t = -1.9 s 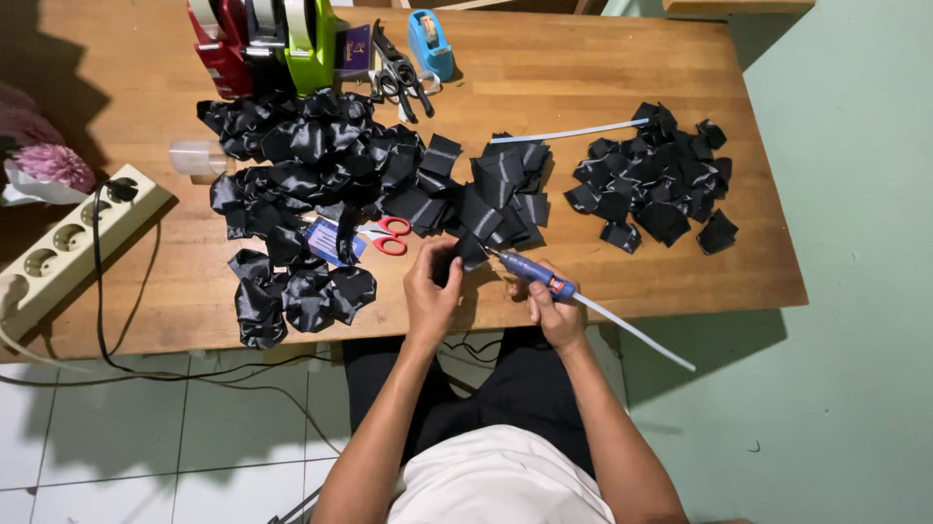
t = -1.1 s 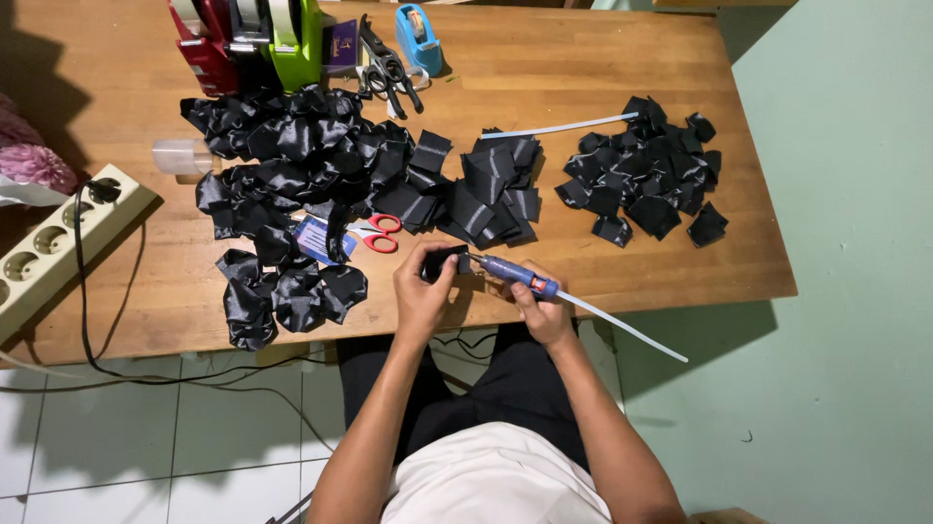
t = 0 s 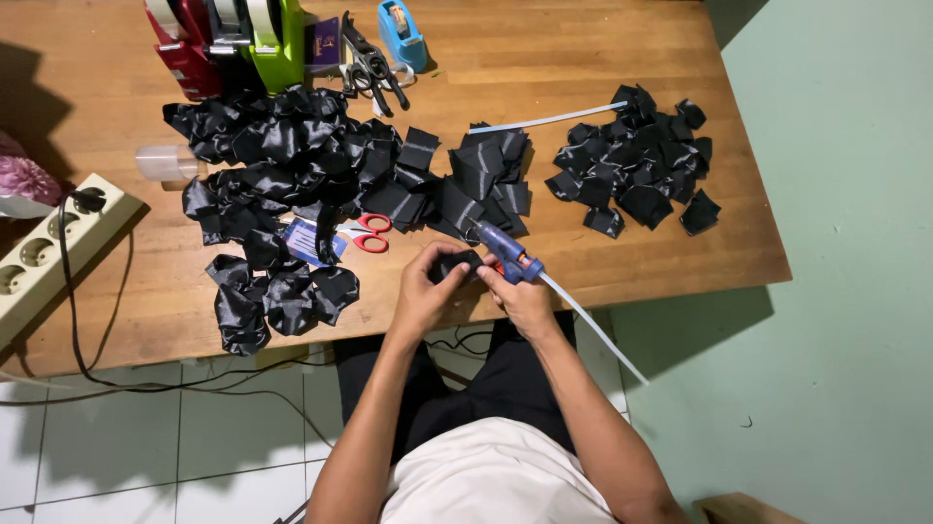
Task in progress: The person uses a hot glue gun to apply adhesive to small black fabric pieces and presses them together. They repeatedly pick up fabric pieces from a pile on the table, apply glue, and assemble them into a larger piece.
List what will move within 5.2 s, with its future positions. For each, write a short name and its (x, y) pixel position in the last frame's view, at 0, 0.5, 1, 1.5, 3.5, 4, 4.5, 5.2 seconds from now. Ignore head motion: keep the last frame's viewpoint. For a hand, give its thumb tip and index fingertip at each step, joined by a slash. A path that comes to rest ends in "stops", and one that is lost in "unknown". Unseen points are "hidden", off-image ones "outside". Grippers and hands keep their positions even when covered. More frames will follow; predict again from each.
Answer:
blue hot glue gun: (509, 252) (510, 253) (515, 259) (514, 257) (526, 242) (545, 287) (552, 302) (567, 342)
small black fabric piece: (456, 265) (469, 278) (469, 284) (471, 278) (471, 270) (489, 326) (508, 363) (475, 333)
left hand: (468, 266)/(464, 253) (467, 268)/(473, 272) (465, 260)/(470, 276) (480, 273)/(479, 273) (701, 474)/(696, 479) (480, 311)/(478, 295) (503, 336)/(505, 335) (458, 312)/(469, 302)
right hand: (481, 272)/(485, 263) (483, 271)/(483, 260) (487, 275)/(482, 264) (487, 270)/(484, 260) (502, 258)/(506, 255) (506, 301)/(512, 294) (511, 318)/(519, 312) (561, 348)/(549, 345)

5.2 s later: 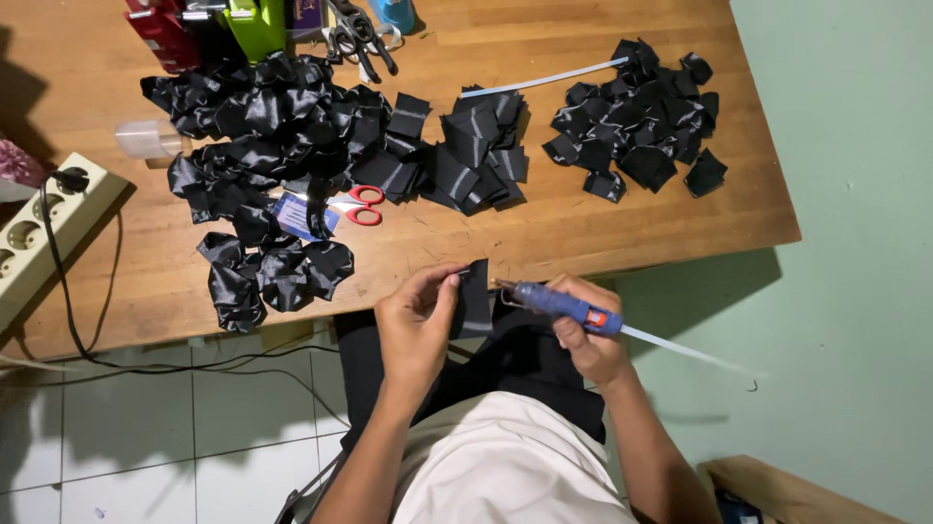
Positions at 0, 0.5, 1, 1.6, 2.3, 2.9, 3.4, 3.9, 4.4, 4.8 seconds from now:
blue hot glue gun: (566, 306) (547, 308) (574, 284) (557, 290) (555, 309) (548, 280) (542, 279) (567, 270) (558, 276) (567, 266)
small black fabric piece: (471, 300) (474, 302) (482, 312) (507, 332) (496, 329) (503, 320) (500, 324) (502, 313) (500, 311) (506, 295)
left hand: (452, 279)/(463, 269) (457, 281)/(468, 271) (468, 288)/(476, 281) (495, 303)/(506, 302) (495, 291)/(502, 299) (497, 295)/(497, 295) (496, 297)/(499, 303) (484, 288)/(485, 294) (494, 283)/(495, 283) (502, 298)/(500, 300)
right hand: (559, 311)/(547, 310) (532, 314)/(544, 319) (542, 291)/(540, 307) (511, 289)/(510, 287) (514, 307)/(508, 306) (504, 300)/(508, 283) (505, 302)/(510, 288) (526, 292)/(523, 274) (514, 301)/(520, 276) (523, 286)/(529, 263)

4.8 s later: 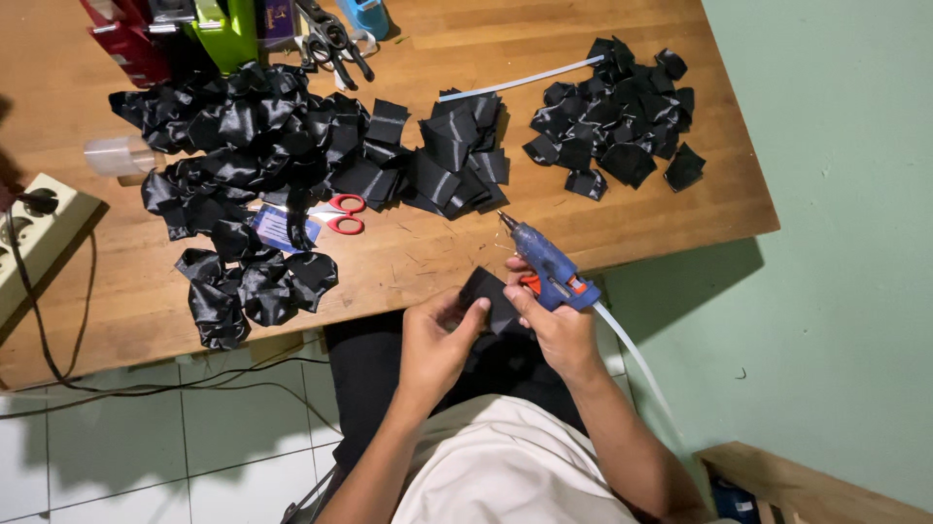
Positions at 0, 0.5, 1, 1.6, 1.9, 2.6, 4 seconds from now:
blue hot glue gun: (550, 266) (553, 291) (527, 313) (529, 298) (547, 301) (549, 284) (559, 298)
small black fabric piece: (490, 298) (436, 263) (435, 265) (432, 265) (474, 274) (483, 286) (451, 263)
left hand: (487, 301)/(485, 303) (435, 272)/(442, 274) (423, 273)/(428, 275) (431, 274)/(434, 273) (473, 290)/(475, 288) (487, 298)/(491, 295) (445, 280)/(445, 269)
right hand: (507, 289)/(512, 265) (547, 299)/(516, 285) (515, 323)/(519, 323) (513, 310)/(502, 312) (498, 304)/(497, 291) (499, 293)/(507, 286) (548, 301)/(523, 295)

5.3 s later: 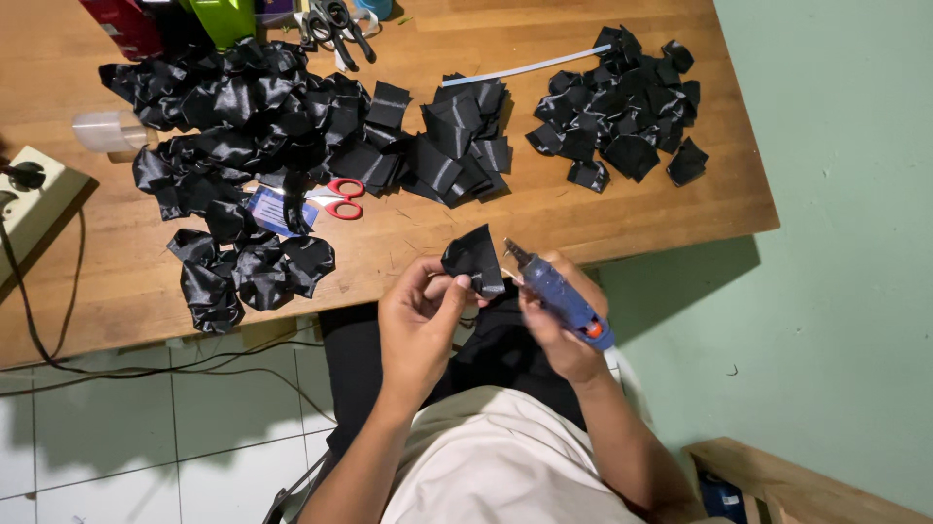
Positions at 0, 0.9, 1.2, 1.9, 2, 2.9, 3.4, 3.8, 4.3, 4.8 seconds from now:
blue hot glue gun: (564, 300) (572, 290) (570, 306) (556, 272) (558, 273) (549, 270) (581, 252) (645, 204) stops
small black fabric piece: (474, 261) (470, 265) (488, 266) (496, 281) (499, 276) (488, 262) (499, 281) (483, 268) (475, 274) (565, 74)
left hand: (465, 279)/(469, 270) (459, 281)/(467, 269) (481, 288)/(482, 277) (502, 300)/(503, 283) (508, 302)/(497, 277) (481, 285)/(456, 263) (482, 280)/(468, 248) (453, 254)/(448, 235) (469, 270)/(472, 266) (528, 217)/(531, 187)
right hand: (529, 305)/(520, 287) (538, 300)/(536, 291) (512, 304)/(518, 295) (508, 284)/(513, 277) (505, 284)/(507, 282) (504, 278)/(508, 270) (547, 263)/(523, 250) (611, 196)/(607, 186) (605, 200)/(596, 197) (604, 202)/(598, 200)

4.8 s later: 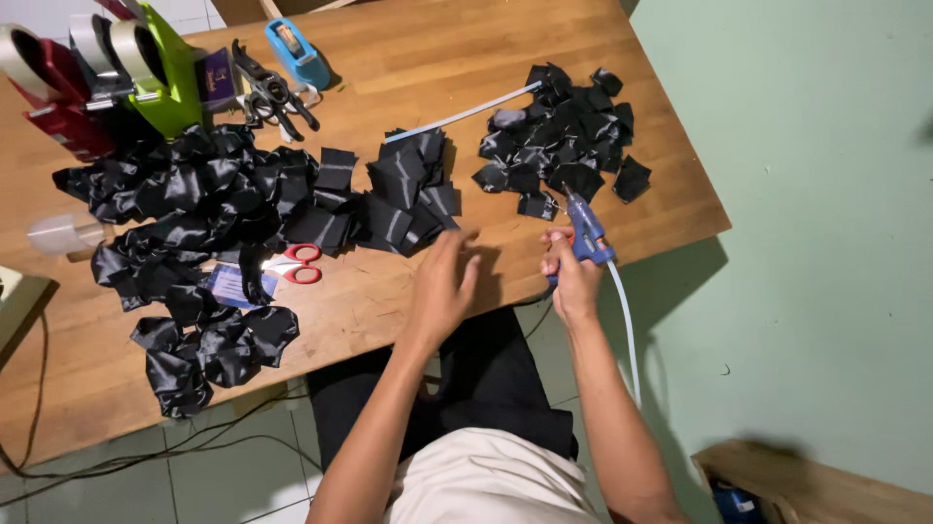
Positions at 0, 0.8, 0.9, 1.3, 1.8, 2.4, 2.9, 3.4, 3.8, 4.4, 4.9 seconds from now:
blue hot glue gun: (586, 231) (514, 226) (508, 226) (503, 231) (500, 228) (500, 230) (500, 230) (498, 232) (497, 234) (465, 249) (483, 271)
small black fabric piece: hidden hidden hidden hidden hidden hidden (376, 241) (353, 266) (363, 274) (417, 278) (401, 283)
left hand: (476, 260)/(474, 232) (429, 269)/(435, 267) (426, 268)/(430, 265) (399, 235)/(382, 219) (410, 247)/(388, 233) (393, 243)/(376, 247) (382, 248)/(382, 237) (359, 262)/(367, 260) (377, 264)/(365, 261) (409, 279)/(401, 266) (400, 280)/(392, 269)
right hand: (554, 232)/(548, 231) (479, 236)/(476, 237) (471, 242)/(472, 239) (469, 243)/(468, 244) (469, 243)/(470, 245) (468, 242)/(473, 248) (464, 250)/(468, 245) (468, 249)/(469, 248) (466, 251)/(468, 251) (437, 270)/(437, 260) (465, 275)/(454, 279)

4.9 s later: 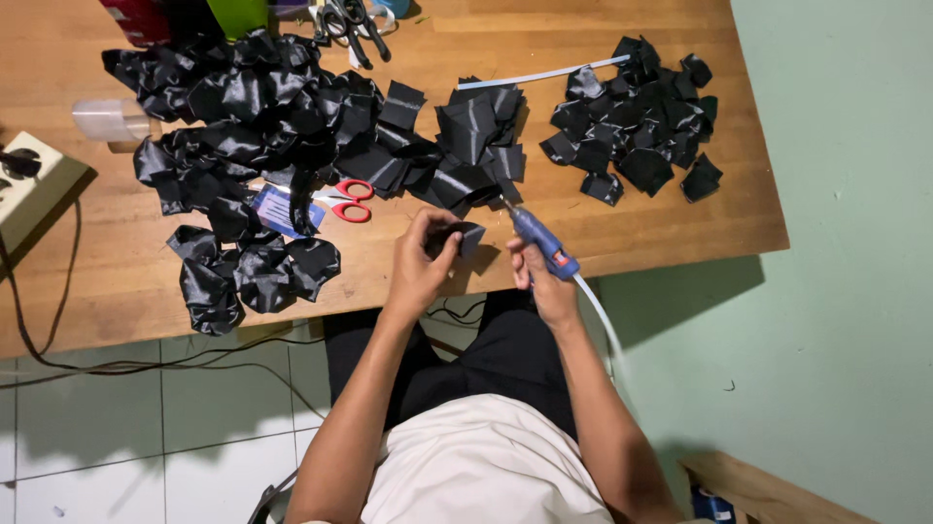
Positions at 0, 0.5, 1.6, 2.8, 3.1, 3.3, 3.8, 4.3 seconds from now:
blue hot glue gun: (542, 242) (529, 263) (531, 244) (522, 246) (529, 241) (524, 236) stops
small black fabric piece: (459, 239) (456, 238) (473, 262) (471, 270) (472, 263) stops
left hand: (459, 235)/(453, 222) (462, 241)/(464, 226) (486, 256)/(485, 245) (476, 250)/(478, 261) (481, 253)/(479, 256) stops
right hand: (525, 243)/(509, 244) (521, 261)/(532, 283) (493, 258)/(497, 246) (492, 258)/(486, 248) (497, 250)/(492, 235) (492, 249)/(491, 244) stops

